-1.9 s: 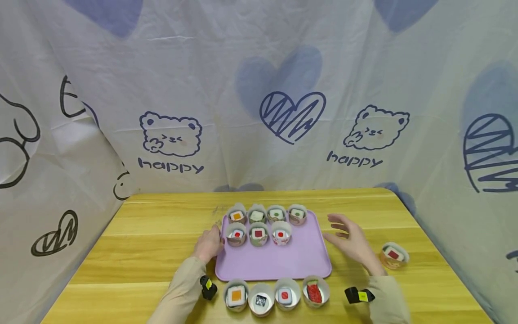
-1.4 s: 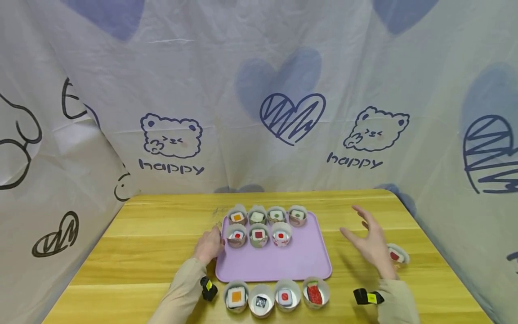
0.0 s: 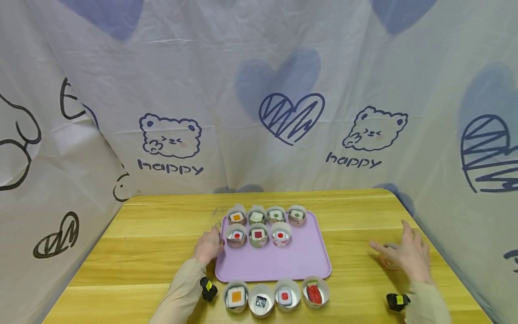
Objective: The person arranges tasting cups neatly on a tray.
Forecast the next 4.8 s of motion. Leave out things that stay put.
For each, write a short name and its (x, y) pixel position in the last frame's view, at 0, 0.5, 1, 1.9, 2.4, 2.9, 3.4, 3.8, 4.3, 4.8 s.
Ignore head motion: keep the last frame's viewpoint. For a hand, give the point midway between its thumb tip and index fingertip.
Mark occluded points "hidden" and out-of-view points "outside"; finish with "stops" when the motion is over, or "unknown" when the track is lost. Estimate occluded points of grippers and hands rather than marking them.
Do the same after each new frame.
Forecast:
paper cup with dark red square sample: (391, 257) (391, 257) (391, 255) (391, 254) (393, 251) (395, 247) (395, 244) (394, 240) (387, 239) (375, 238)
right hand: (380, 227) (376, 241) (376, 250) (379, 252) (382, 246) (384, 240) (382, 238) (382, 236) (376, 235) (364, 233)

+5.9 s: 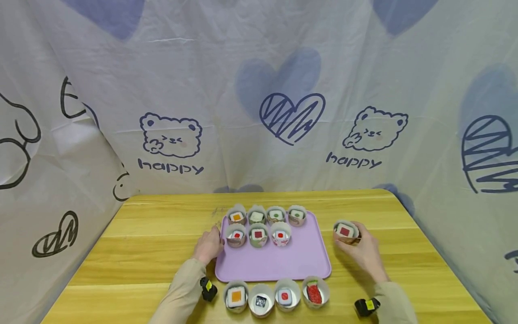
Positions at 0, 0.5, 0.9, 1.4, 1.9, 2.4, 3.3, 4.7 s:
paper cup with dark red square sample: (346, 232) (338, 231) (327, 230) (317, 231) (313, 232) (307, 236) stops
right hand: (337, 230) (330, 227) (320, 226) (311, 227) (305, 229) (302, 233) (299, 230) (309, 228)

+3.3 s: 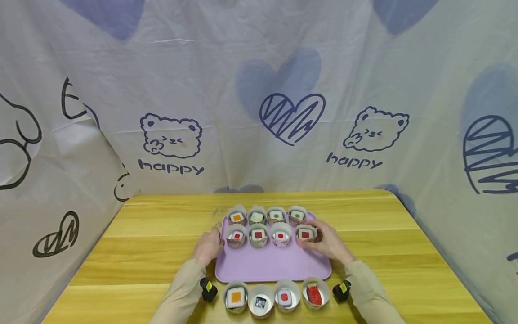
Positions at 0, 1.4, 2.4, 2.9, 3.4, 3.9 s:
right hand: (299, 231) (309, 228) (315, 230) stops

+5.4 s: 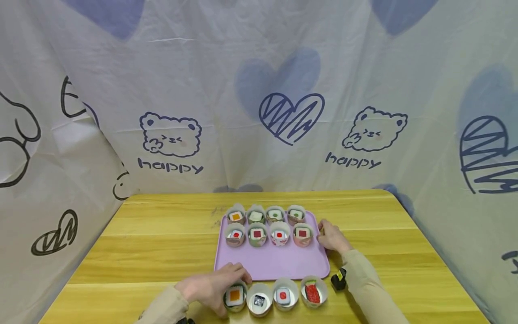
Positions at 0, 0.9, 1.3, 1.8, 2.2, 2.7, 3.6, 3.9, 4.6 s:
paper cup with orange square sample: (234, 296) (235, 296) (235, 296) (235, 293) (232, 283) (230, 269) (231, 253) stops
left hand: (238, 295) (237, 297) (237, 295) (237, 291) (234, 282) (233, 266) (235, 251) stops

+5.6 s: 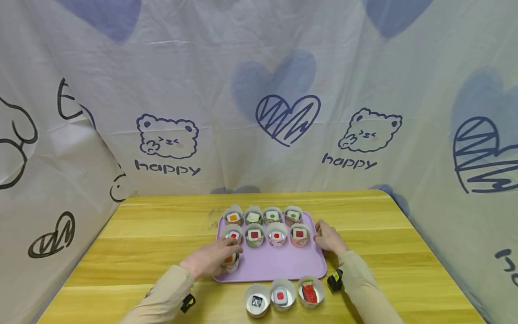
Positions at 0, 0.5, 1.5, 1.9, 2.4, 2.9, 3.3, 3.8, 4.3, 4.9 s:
left hand: (233, 257) (234, 255) (237, 252) (237, 254) (239, 258) (245, 267) (249, 275) (251, 286) (258, 296) (259, 298)

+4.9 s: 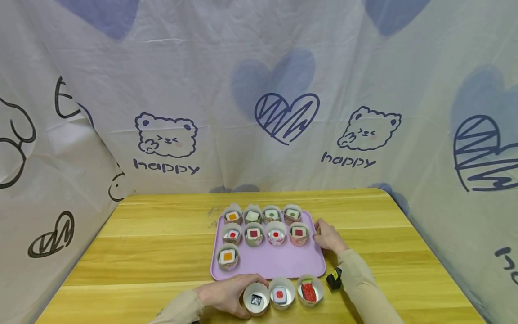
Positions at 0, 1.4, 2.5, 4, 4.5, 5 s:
paper cup with black square sample: (256, 299) (256, 277) (252, 252) stops
left hand: (258, 296) (258, 274) (254, 248) stops

